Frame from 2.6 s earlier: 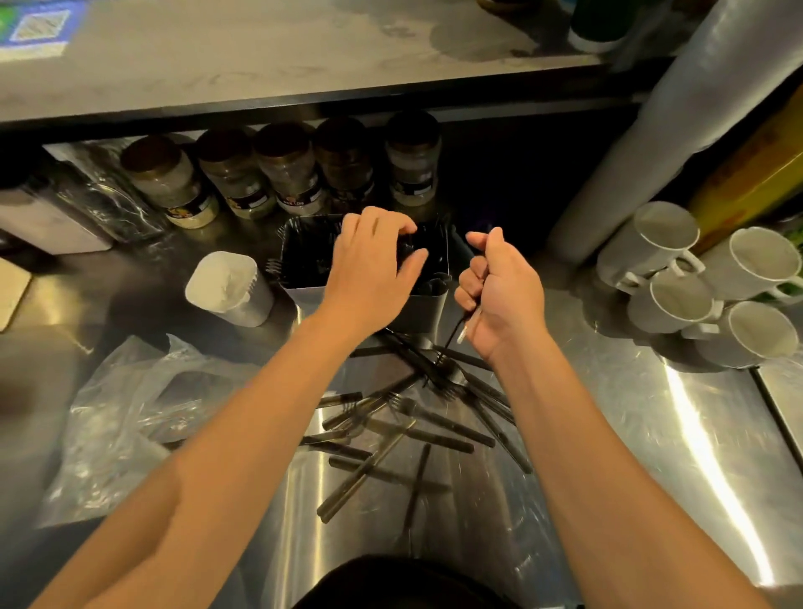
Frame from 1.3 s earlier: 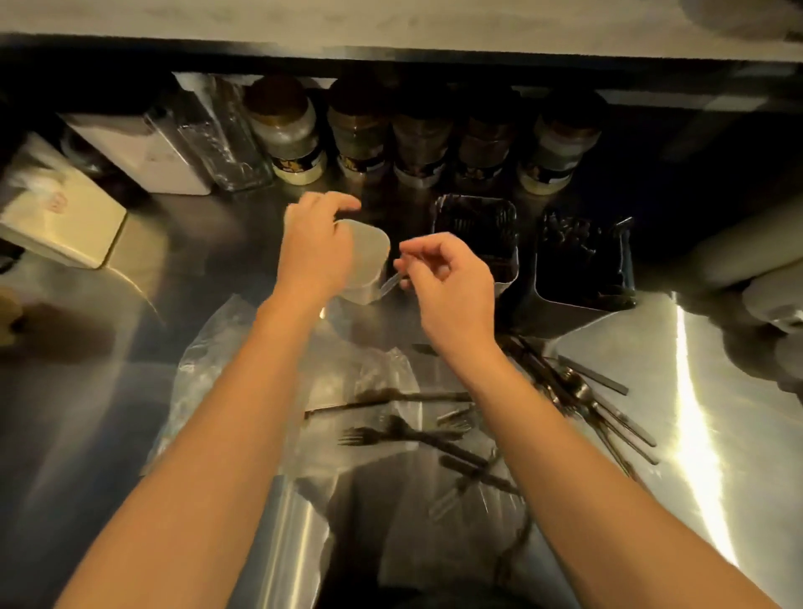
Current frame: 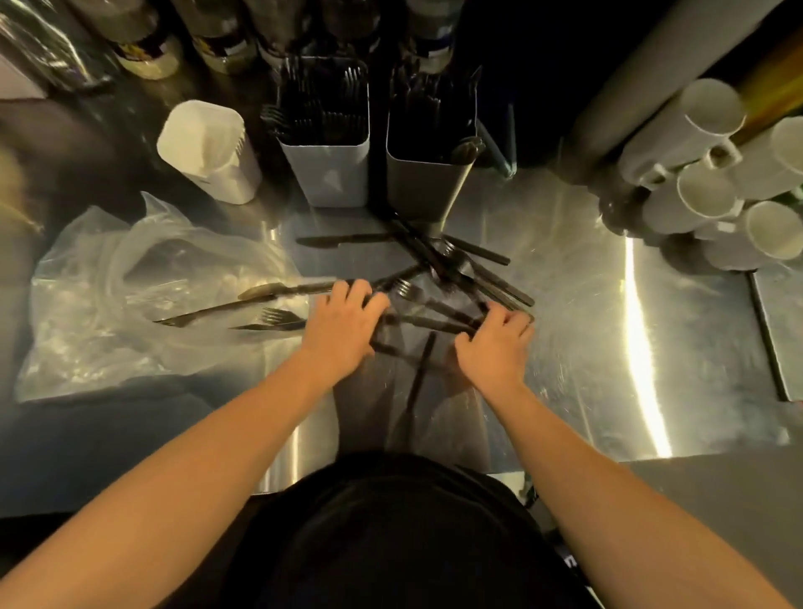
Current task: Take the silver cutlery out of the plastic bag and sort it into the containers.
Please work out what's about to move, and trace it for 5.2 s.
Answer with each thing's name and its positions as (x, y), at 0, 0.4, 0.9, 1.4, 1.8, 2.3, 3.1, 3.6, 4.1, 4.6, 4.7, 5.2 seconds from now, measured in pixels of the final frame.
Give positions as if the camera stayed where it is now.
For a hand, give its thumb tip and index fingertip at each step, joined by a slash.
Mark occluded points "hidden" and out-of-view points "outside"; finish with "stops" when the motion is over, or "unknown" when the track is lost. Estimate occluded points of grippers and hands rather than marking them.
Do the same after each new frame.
bunch of dark forks and knives: (414, 295) (394, 291) (390, 282) (391, 281) (390, 286) (388, 290) (386, 294) (369, 296) (356, 278) (351, 279) (346, 273) (189, 90)
dark knife: hidden hidden hidden hidden hidden hidden hidden hidden (403, 298) (416, 298) (408, 295) (388, 260)
left hand: (371, 349)/(379, 299) (429, 405)/(408, 359) (368, 330)/(377, 234) (371, 296)/(372, 217) (366, 288)/(361, 253) (328, 273)/(359, 228) (373, 304)/(376, 243) (358, 336)/(351, 236) (342, 286)/(359, 251) (343, 278)/(347, 264) (343, 279)/(342, 261) (239, 140)/(200, 111)
right hand: (463, 335)/(490, 306) (442, 296)/(478, 253) (410, 304)/(455, 234) (418, 306)/(453, 231) (417, 304)/(437, 264) (448, 294)/(457, 267) (432, 294)/(439, 251) (404, 316)/(428, 263) (431, 316)/(443, 280) (438, 302)/(443, 301) (444, 305)/(444, 301) (380, 287)/(368, 300)

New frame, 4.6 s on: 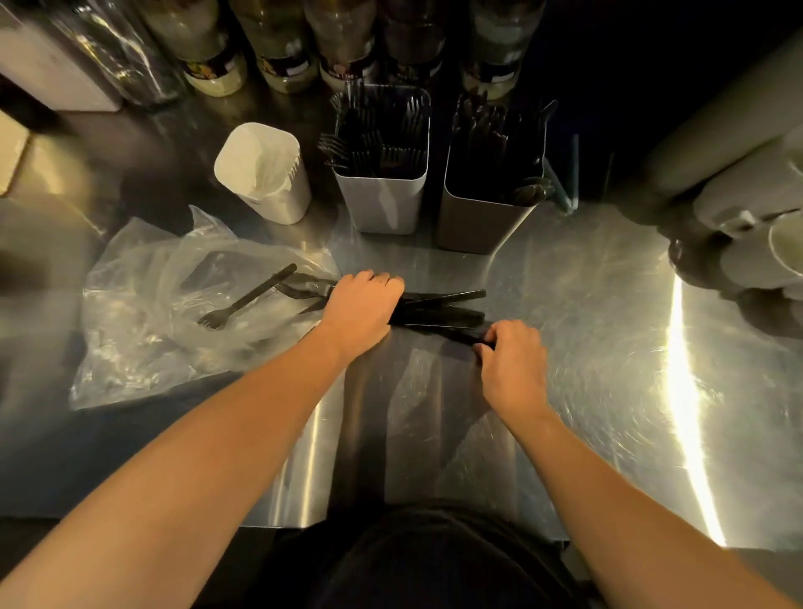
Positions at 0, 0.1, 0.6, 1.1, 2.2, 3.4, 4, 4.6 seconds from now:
clear plastic bag: (188, 308) (188, 308) (194, 314) (267, 314) (230, 297) stops
bunch of dark forks and knives: (389, 305) (386, 301) (239, 125) (143, 118) (137, 105) (219, 80) (167, 145) (320, 119)
dark knife: (458, 335) (449, 332) (434, 300) (397, 251) (398, 237) hidden hidden hidden
dark knife: hidden hidden hidden (52, 132) (31, 132) (133, 111) (448, 119) hidden
left hand: (383, 309)/(389, 294) (384, 311)/(385, 292) (296, 177)/(260, 146) (221, 133)/(184, 125) (216, 115)/(196, 97) (276, 60)/(262, 62) (192, 101)/(198, 114) (373, 136)/(365, 119)
right hand: (481, 342)/(486, 341) (488, 347)/(487, 343) (423, 327)/(409, 339) (364, 289)/(363, 302) (384, 288)/(364, 285) (505, 136)/(502, 148) (535, 130)/(520, 136) (524, 169)/(531, 94)

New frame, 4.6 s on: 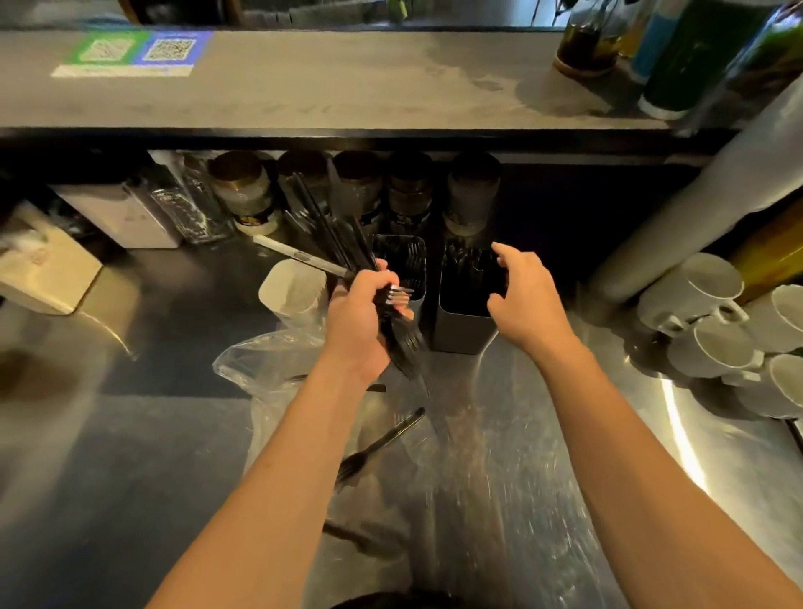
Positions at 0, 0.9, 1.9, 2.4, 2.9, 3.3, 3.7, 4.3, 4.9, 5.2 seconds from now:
bunch of dark forks and knives: (358, 270) (460, 295) (506, 316) (508, 312) (501, 318) (482, 345) (471, 352) (515, 318) (505, 322) (509, 329)
small bunch of dark forks: hidden hidden hidden hidden hidden hidden (426, 204) (451, 302) (442, 324) (422, 275)
left hand: (391, 279)/(387, 270) (457, 328)/(436, 284) (483, 332)/(483, 290) (464, 315)/(460, 319) (469, 305)/(482, 301) (462, 329)/(502, 320) (445, 185)/(455, 187) (472, 295)/(462, 298) (472, 356)/(454, 318) (460, 287)/(449, 279)
right hand: (496, 294)/(495, 246) (449, 273)/(442, 268) (514, 277)/(512, 291) (528, 255)/(505, 287) (509, 271)/(497, 286) (478, 269)/(465, 289) (488, 270)/(477, 305) (548, 294)/(531, 300) (529, 299)/(536, 310) (518, 318)/(513, 307)

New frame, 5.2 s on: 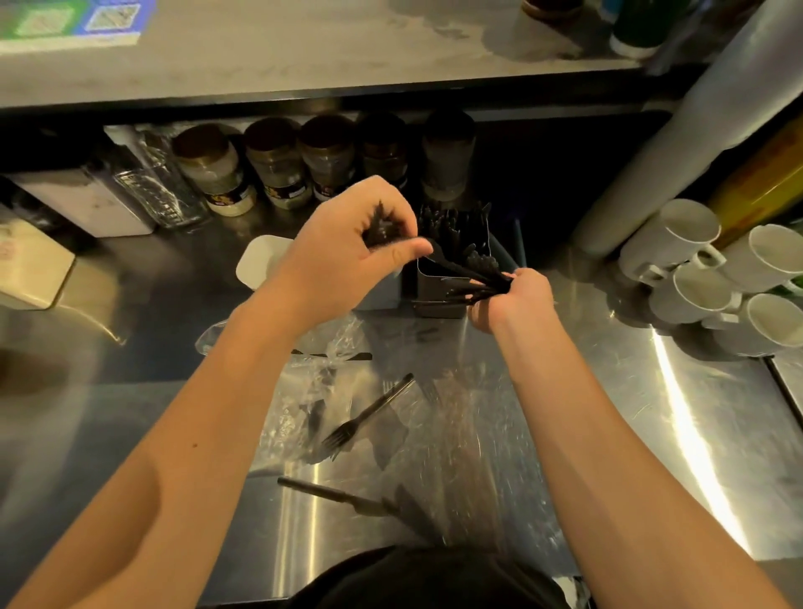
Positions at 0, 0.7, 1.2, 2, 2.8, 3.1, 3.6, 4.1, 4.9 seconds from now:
bunch of dark forks and knives: (487, 286) (447, 300) (438, 318) (439, 312) (446, 307) (446, 306) (443, 299) stops
small bunch of dark forks: (386, 230) (426, 268) (253, 209) (296, 186) (329, 161) (331, 142) (355, 178) (329, 173) hidden
left hand: (426, 239)/(414, 232) (462, 289)/(477, 275) (300, 144)/(313, 131) (348, 158)/(348, 147) (350, 132)/(348, 137) (359, 106)/(338, 106) (376, 179)/(375, 173) (347, 150)/(358, 162) (367, 164)/(369, 144)
right hand: (495, 275)/(490, 264) (470, 250)/(473, 265) (463, 241)/(457, 270) (435, 251)/(438, 265) (442, 254)/(454, 264) (439, 257)/(451, 265) (435, 247)/(447, 258) (436, 247)/(448, 258) (432, 241)/(444, 251)

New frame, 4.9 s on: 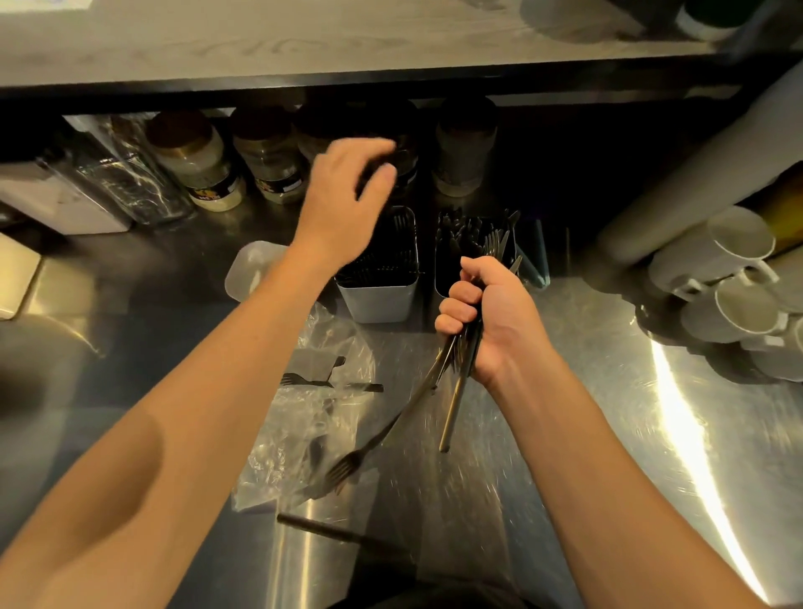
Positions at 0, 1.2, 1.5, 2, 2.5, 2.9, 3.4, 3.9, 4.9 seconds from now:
bunch of dark forks and knives: (467, 333) (468, 374) (468, 357) (481, 307) (493, 324) (462, 344) (474, 310) (475, 285) (593, 217)
dark fork: hidden (411, 267) (352, 192) hidden hidden hidden hidden hidden hidden
dark fork: hidden hidden hidden hidden (461, 323) (309, 221) hidden hidden hidden
dark knife: hidden hidden hidden hidden hidden (485, 306) (492, 270) (478, 258) (396, 124)
left hand: (380, 169)/(382, 143) (360, 180)/(357, 183) (332, 140)/(329, 130) (418, 214)/(426, 248) (454, 319)/(456, 327) (311, 209)/(313, 207) (374, 216)/(372, 220) (455, 297)/(459, 326) (437, 176)/(449, 161)
right hand: (458, 266)/(473, 282) (427, 297)/(409, 310) (438, 291)/(427, 299) (471, 250)/(448, 227) (503, 267)/(473, 244) (471, 292)/(446, 274) (481, 252)/(456, 235) (482, 242)/(466, 216) (618, 187)/(619, 173)

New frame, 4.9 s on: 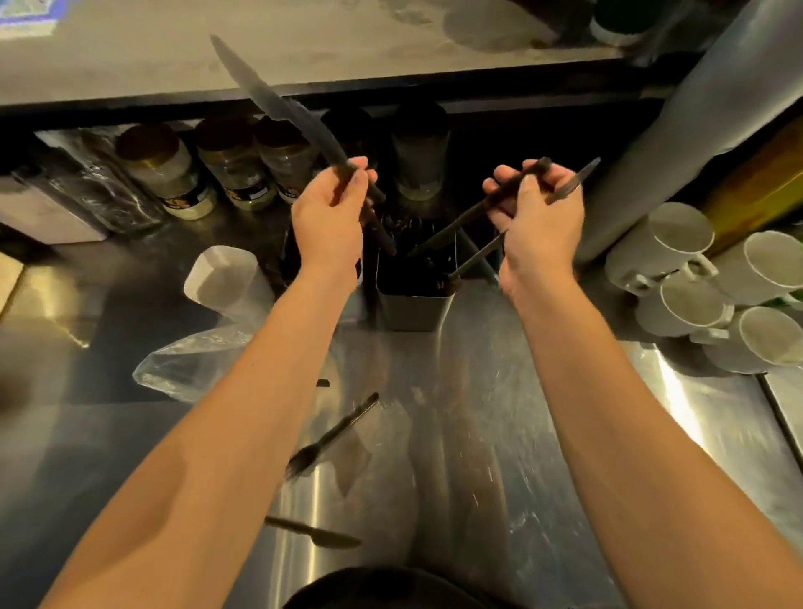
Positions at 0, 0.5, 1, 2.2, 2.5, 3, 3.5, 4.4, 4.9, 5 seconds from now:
clear plastic bag: (207, 377) (207, 377) (207, 377) (207, 377) (207, 377) (207, 377) (191, 435) (134, 494) (175, 474) (222, 433)
bunch of dark forks and knives: (508, 213) (459, 212) hidden hidden hidden hidden hidden hidden hidden hidden
dark fork: (333, 433) (333, 433) (333, 433) (333, 433) (333, 433) (366, 421) (275, 378) (300, 386) stops
dark knife: (307, 531) (307, 531) (307, 531) (292, 522) (329, 423) (408, 395) (270, 360) (304, 376) (311, 381) (311, 380)
dark knife: (314, 132) (411, 226) hidden hidden hidden hidden hidden hidden hidden hidden
dark fork: (274, 387) (274, 387) (274, 387) (274, 387) (274, 387) (274, 387) (274, 387) (286, 386) (317, 411) (322, 419)
left hand: (360, 178)/(368, 164) (416, 230)/(411, 193) (402, 254)/(410, 238) (301, 527)/(310, 510) (336, 439)/(328, 444) (360, 440)/(359, 429) (255, 400)/(225, 371) (253, 457)/(265, 459) (190, 439)/(171, 412) (200, 426)/(176, 406)
right hand: (528, 185)/(526, 171) (423, 208)/(434, 212) (423, 230)/(422, 235) (326, 514)/(328, 508) (318, 468)/(330, 451) (391, 431)/(388, 448) (267, 388)/(269, 389) (282, 415)/(302, 392) (296, 407)/(313, 417) (300, 397)/(300, 417)

